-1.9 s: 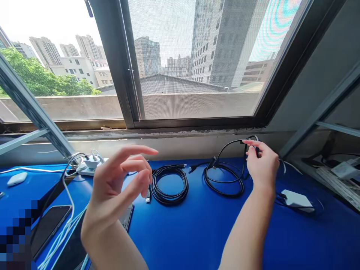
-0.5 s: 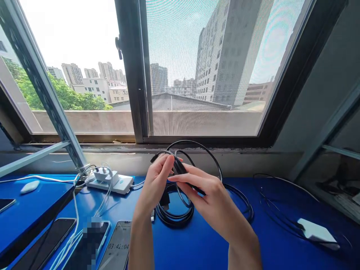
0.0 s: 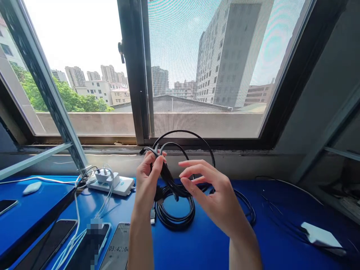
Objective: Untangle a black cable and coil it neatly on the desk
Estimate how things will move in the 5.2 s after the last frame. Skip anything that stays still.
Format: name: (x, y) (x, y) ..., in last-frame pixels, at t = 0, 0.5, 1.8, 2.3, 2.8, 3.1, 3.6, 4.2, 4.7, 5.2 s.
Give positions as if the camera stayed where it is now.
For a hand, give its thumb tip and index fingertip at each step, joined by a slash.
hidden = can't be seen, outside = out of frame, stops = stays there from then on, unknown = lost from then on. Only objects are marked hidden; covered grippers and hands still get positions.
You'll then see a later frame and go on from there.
black HDMI cable: (177, 164) (182, 183) (182, 181) (190, 176) (182, 162) (184, 172) (182, 167) (182, 163) (184, 171) (211, 190)
left hand: (164, 155)/(167, 160) (157, 174)/(165, 166) unknown
right hand: (183, 178)/(180, 180) (199, 160)/(195, 153) (197, 158)/(191, 160) (206, 154)/(201, 154) (171, 176)/(170, 170) (174, 168)/(177, 176) (184, 166)/(180, 162) (217, 151)/(211, 151) (203, 156)/(198, 155) (206, 155)/(208, 142)

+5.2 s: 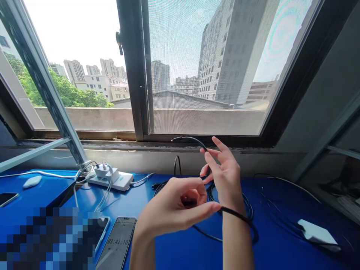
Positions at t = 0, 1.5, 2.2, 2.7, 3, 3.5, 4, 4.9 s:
black HDMI cable: (209, 187) (224, 164) (221, 180) (216, 174) (204, 167) (197, 163) (195, 155) (201, 177)
left hand: (218, 202)/(194, 207) (216, 163)/(207, 173) (207, 162)/(211, 178) (165, 146)/(172, 150) (146, 147)/(156, 156) (164, 155)/(166, 188) (181, 164)/(177, 195) (187, 161)/(185, 165)
right hand: (205, 151)/(207, 138) (223, 162)/(214, 143) (234, 156)/(233, 142) (239, 150)/(234, 147) (237, 152)/(232, 148) (222, 153)/(215, 152) (210, 156)/(209, 155) (219, 160)/(215, 159)

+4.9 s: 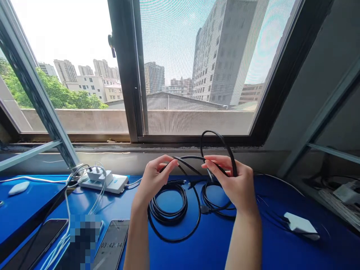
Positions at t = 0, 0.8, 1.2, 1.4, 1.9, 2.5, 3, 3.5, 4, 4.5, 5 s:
black HDMI cable: (191, 176) (200, 170) (196, 158) (191, 155) (192, 163) (198, 156) (197, 164) (195, 174) (188, 180) (181, 155) (182, 159)
left hand: (179, 161)/(177, 166) (178, 160)/(178, 161) (123, 143)/(133, 146) (129, 146)/(138, 147) (168, 164)/(173, 161) (126, 161)/(130, 167) (167, 181)/(158, 184) (185, 166)/(180, 183) (145, 152)/(152, 174) (93, 152)/(117, 162) (92, 149)/(107, 164)
right hand: (207, 159)/(204, 159) (221, 149)/(216, 157) (244, 149)/(236, 152) (234, 148)/(226, 148) (223, 146)/(203, 154) (272, 149)/(247, 148) (244, 154)/(228, 152) (216, 150)/(203, 157) (212, 149)/(203, 150) (228, 147)/(220, 152) (249, 147)/(235, 147)

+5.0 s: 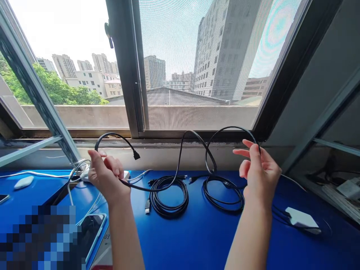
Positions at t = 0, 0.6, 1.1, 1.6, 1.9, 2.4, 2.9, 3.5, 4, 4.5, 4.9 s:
black HDMI cable: (183, 154) (176, 160) (163, 164) (150, 162) (165, 166) (168, 159) (188, 159) (186, 160) (164, 163) (152, 169) (164, 164)
left hand: (88, 143)/(106, 159) (112, 148)/(125, 137) (129, 140)/(140, 134) (111, 144)/(124, 140) (126, 148)/(125, 150) (161, 145)/(153, 150) (169, 155)/(150, 131) (164, 145)/(167, 154) unknown
right hand: (254, 140)/(238, 142) (240, 144)/(222, 135) (199, 147)/(188, 134) (178, 149)/(171, 142) (188, 151)/(191, 134) (177, 160)/(175, 144) (196, 163)/(196, 150) (197, 161)/(208, 151) (179, 162)/(188, 137) (173, 182)/(176, 140) (175, 170)/(182, 136)

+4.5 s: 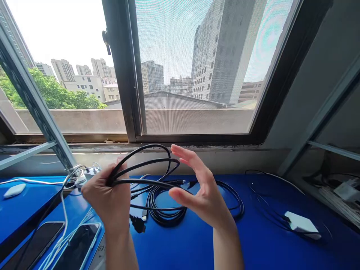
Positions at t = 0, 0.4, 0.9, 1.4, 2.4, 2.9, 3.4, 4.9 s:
black HDMI cable: (147, 176) (159, 172) (185, 183) (202, 170) (206, 166) (195, 163) (189, 167) (180, 170)
left hand: (125, 161)/(126, 177) (143, 166)/(137, 175) (161, 157)/(154, 180) (172, 157)/(172, 174) (190, 175)/(191, 191) (180, 160)/(188, 182) unknown
right hand: (167, 190)/(172, 146) (170, 177)/(178, 142) (195, 182)/(194, 161) (215, 166)/(223, 160) (206, 163)/(216, 156) (202, 160)/(205, 143) (192, 170)/(201, 157) (199, 153)/(192, 145)

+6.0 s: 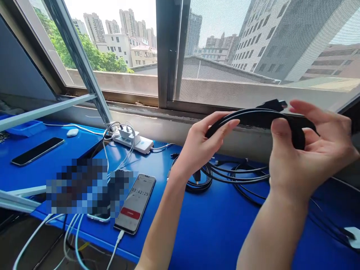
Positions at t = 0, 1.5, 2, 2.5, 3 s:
black HDMI cable: (250, 143) (230, 158) (207, 152) (194, 164) (195, 166)
left hand: (237, 123)/(240, 120) (223, 113)/(203, 137) (193, 143)/(185, 154) (177, 159)/(178, 153) (177, 163)/(182, 153)
right hand: (269, 116)/(284, 101) (236, 133)/(236, 121) (222, 127)/(224, 123) (202, 151)/(203, 151) (205, 152)/(205, 152)

